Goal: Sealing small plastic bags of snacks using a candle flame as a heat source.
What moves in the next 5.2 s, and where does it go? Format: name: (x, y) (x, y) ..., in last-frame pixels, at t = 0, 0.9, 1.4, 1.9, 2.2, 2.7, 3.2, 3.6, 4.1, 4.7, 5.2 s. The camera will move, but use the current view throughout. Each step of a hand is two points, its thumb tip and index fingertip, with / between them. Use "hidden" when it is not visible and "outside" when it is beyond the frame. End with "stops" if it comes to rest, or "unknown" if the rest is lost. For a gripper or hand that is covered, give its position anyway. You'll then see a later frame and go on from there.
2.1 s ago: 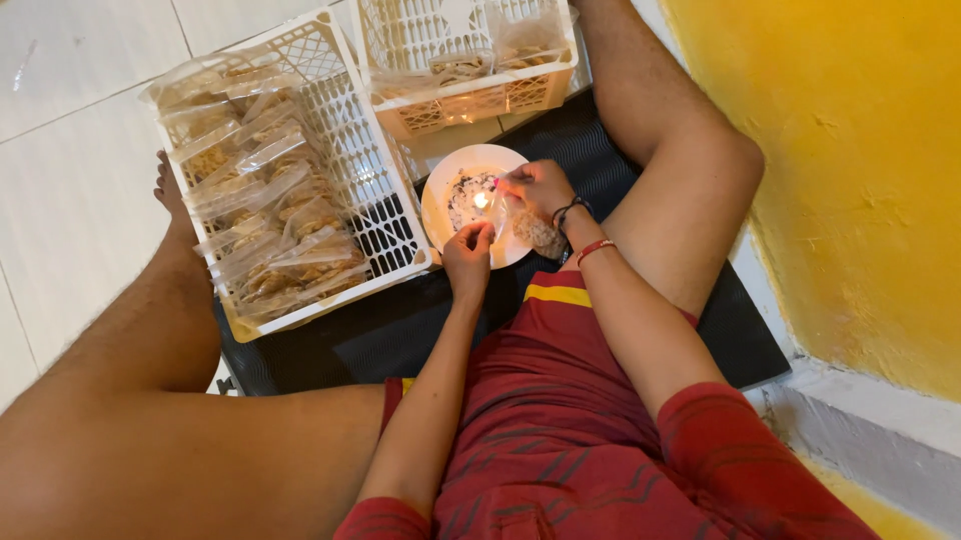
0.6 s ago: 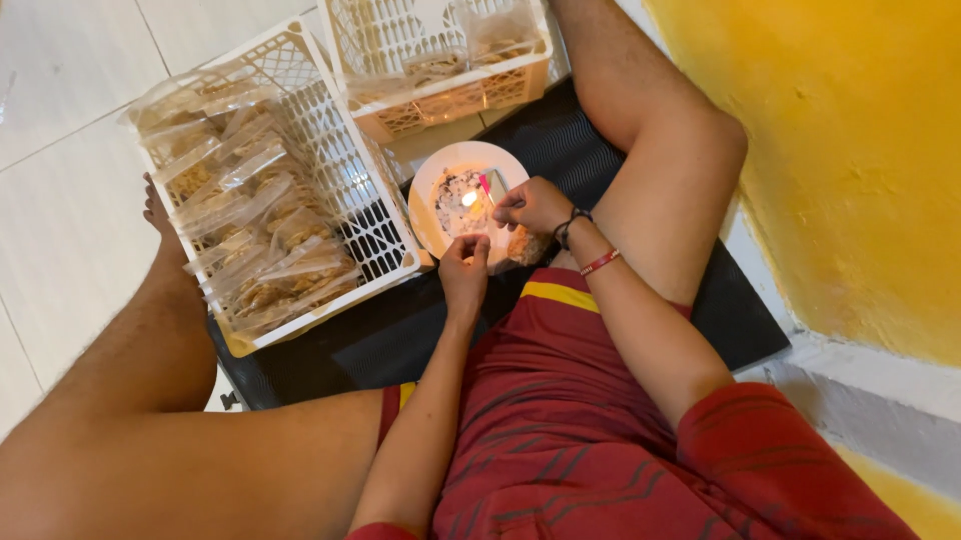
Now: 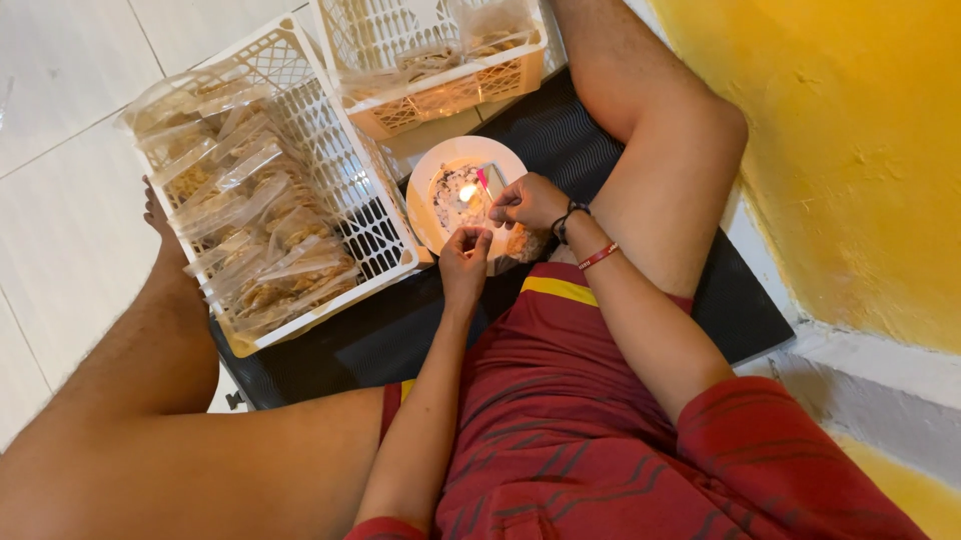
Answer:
small clear plastic snack bag: (510, 241) (512, 237) (513, 212) (504, 215) (503, 225) (511, 213) (513, 228) (512, 235) (512, 238) (512, 213) (506, 203)
left hand: (491, 231)/(488, 235) (479, 225)/(489, 232) (477, 220)/(482, 224) (473, 229)/(476, 231) (472, 244)/(475, 246) (475, 227)/(476, 227) (483, 241)/(483, 238) (488, 235)/(487, 234) (485, 227)/(484, 229) (484, 224)/(485, 223) (474, 213)/(472, 209)
right hand: (496, 215)/(495, 217) (494, 207)/(495, 207) (489, 169)/(489, 167) (478, 173)/(479, 172) (473, 190)/(475, 194) (481, 172)/(482, 171) (489, 202)/(492, 206) (491, 214)/(494, 218) (491, 217)/(492, 219) (490, 179)/(492, 177) (486, 161)/(486, 157)

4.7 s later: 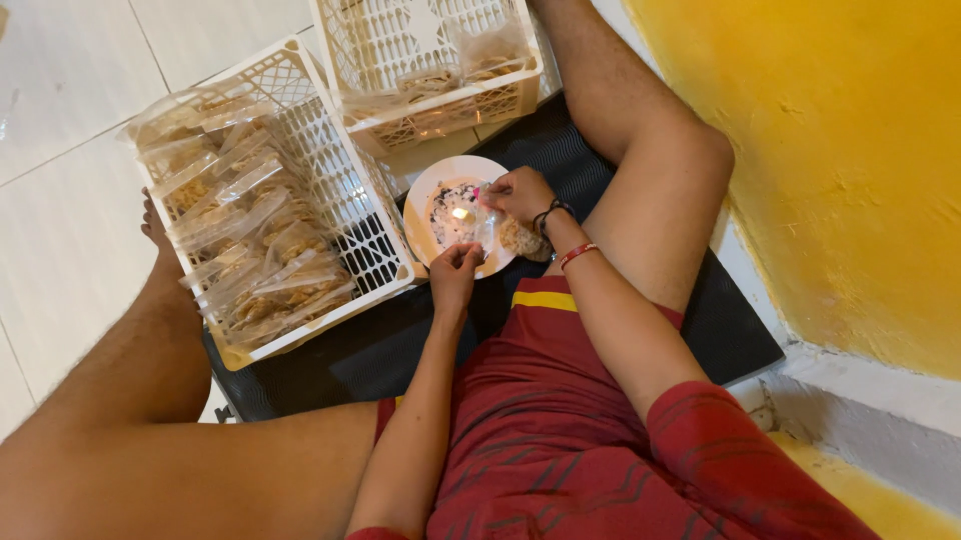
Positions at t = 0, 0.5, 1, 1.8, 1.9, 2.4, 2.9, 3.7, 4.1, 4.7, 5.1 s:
small clear plastic snack bag: (508, 235) (502, 226) (504, 240) (502, 234) (511, 239) (520, 249) (519, 252) (519, 249) (518, 250) (508, 234) (508, 235)
left hand: (480, 247)/(481, 245) (470, 236)/(468, 232) (479, 265)/(478, 267) (476, 254)/(479, 261) (488, 267)/(488, 273) (495, 252)/(490, 246) (496, 247)/(495, 246) (498, 249)/(502, 250) (493, 249)/(495, 252) (483, 235)/(485, 240) (479, 235)/(479, 238)
right hand: (486, 203)/(488, 200) (483, 185)/(482, 181) (474, 208)/(476, 206) (478, 200)/(480, 196) (480, 210)/(483, 209) (497, 225)/(497, 225) (501, 230)/(500, 230) (502, 224)/(502, 223) (501, 222)/(498, 222) (484, 202)/(485, 198) (480, 197)/(481, 194)

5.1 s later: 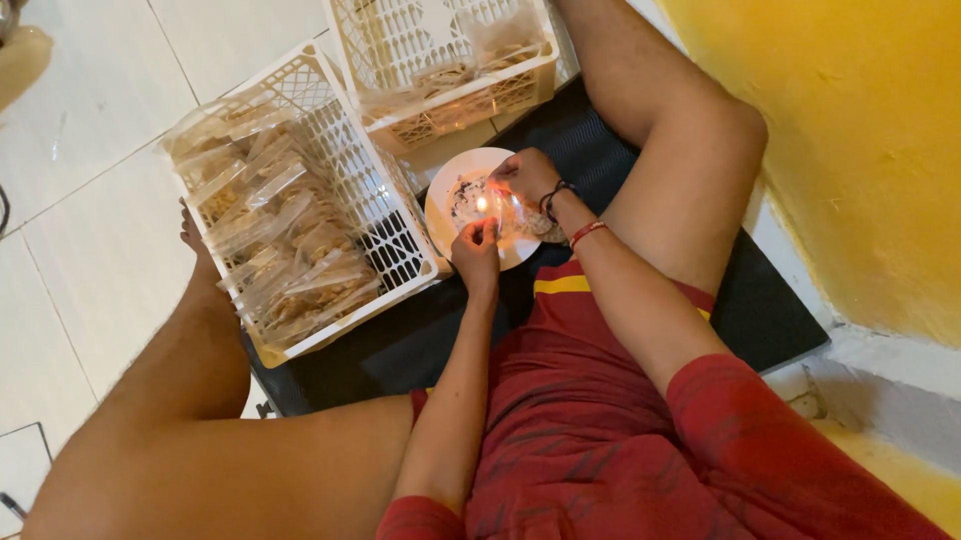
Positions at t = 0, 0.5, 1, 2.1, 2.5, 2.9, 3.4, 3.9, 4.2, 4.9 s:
small clear plastic snack bag: (522, 219) (527, 221) (529, 217) (535, 237) (534, 239) (533, 233) (524, 222) (526, 226) (526, 228) (542, 243)
left hand: (492, 221)/(493, 224) (493, 229)/(494, 230) (497, 226)/(498, 225) (513, 225)/(515, 231) (510, 221)/(511, 230) (513, 231)/(515, 237) (502, 232)/(507, 238) (511, 239)/(514, 247) (512, 244)/(514, 250) (501, 234)/(504, 236)
right hand: (493, 182)/(494, 178) (491, 195)/(494, 187) (496, 181)/(499, 175) (517, 217)/(515, 213) (519, 223)/(519, 220) (507, 210)/(510, 207) (494, 193)/(495, 191) (489, 205)/(494, 197) (492, 209)/(495, 203) (518, 232)/(517, 229)

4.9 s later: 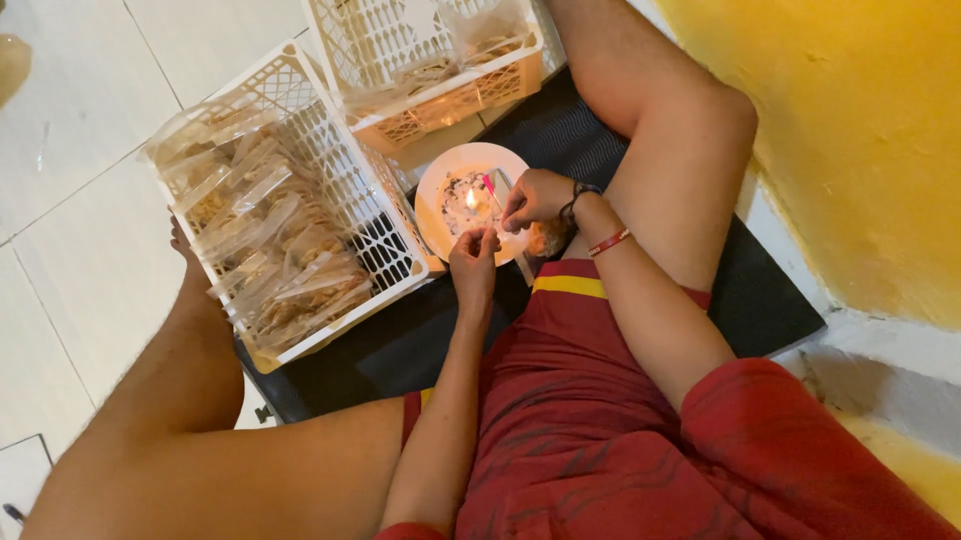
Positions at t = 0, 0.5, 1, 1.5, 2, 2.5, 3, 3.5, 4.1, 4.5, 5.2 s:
small clear plastic snack bag: (533, 240) (532, 241) (531, 239) (529, 237) (525, 224) (521, 216) (520, 217) (517, 216) (524, 230) stops
right hand: (509, 229)/(508, 226) (506, 231)/(506, 228) (506, 222)/(506, 221) (504, 223)/(505, 218) (489, 196)/(493, 192) (488, 181)/(491, 176) (487, 180)/(489, 176) (485, 178)/(486, 175) (496, 210)/(497, 208) stops

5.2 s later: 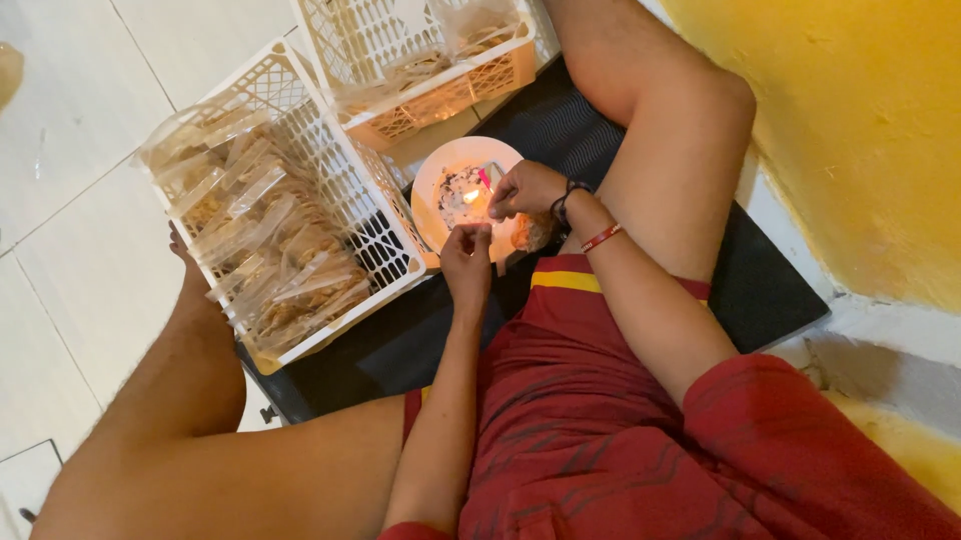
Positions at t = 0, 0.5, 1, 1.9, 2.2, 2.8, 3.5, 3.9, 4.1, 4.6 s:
small clear plastic snack bag: (518, 234) (519, 222) (518, 218) (509, 217) (515, 226) (524, 232) (524, 226) (524, 202) (520, 199) (510, 196)
left hand: (488, 226)/(487, 231) (487, 229)/(486, 231) (475, 227)/(477, 228) (471, 229)/(473, 229) (485, 249)/(484, 248) (500, 234)/(500, 238) (497, 221)/(505, 235) (495, 224)/(499, 226) (489, 224)/(491, 223) (480, 216)/(481, 217)
right hand: (494, 216)/(494, 212) (490, 189)/(490, 181) (482, 179)/(484, 173) (480, 181)/(481, 176) (485, 196)/(486, 190) (495, 210)/(495, 206) (499, 200)/(498, 195) (497, 169)/(498, 164) (491, 165)/(490, 160) (481, 154)/(481, 147)

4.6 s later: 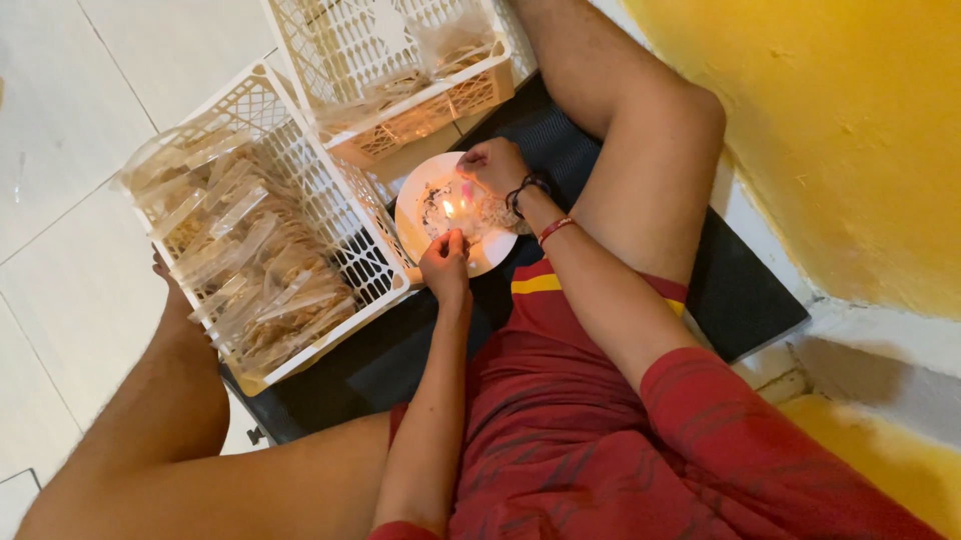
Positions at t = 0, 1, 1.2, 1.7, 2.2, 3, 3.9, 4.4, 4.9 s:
small clear plastic snack bag: (488, 212) (495, 273) (484, 296) (441, 372) (421, 396) (466, 333) (482, 239) (496, 212) (496, 206)
left hand: (458, 232)/(459, 232) (479, 295)/(479, 296) (477, 306)/(475, 310) (422, 377)/(431, 373) (388, 388)/(400, 385) (438, 328)/(444, 323) (442, 222)/(443, 222) (458, 211)/(456, 212) (457, 205)/(457, 206)
right hand: (459, 171)/(459, 164) (493, 281)/(471, 260) (487, 285)/(480, 280) (461, 364)/(464, 359) (445, 386)/(484, 376) (496, 314)/(505, 317) (485, 194)/(486, 193) (478, 166)/(484, 164) (482, 159)/(489, 156)

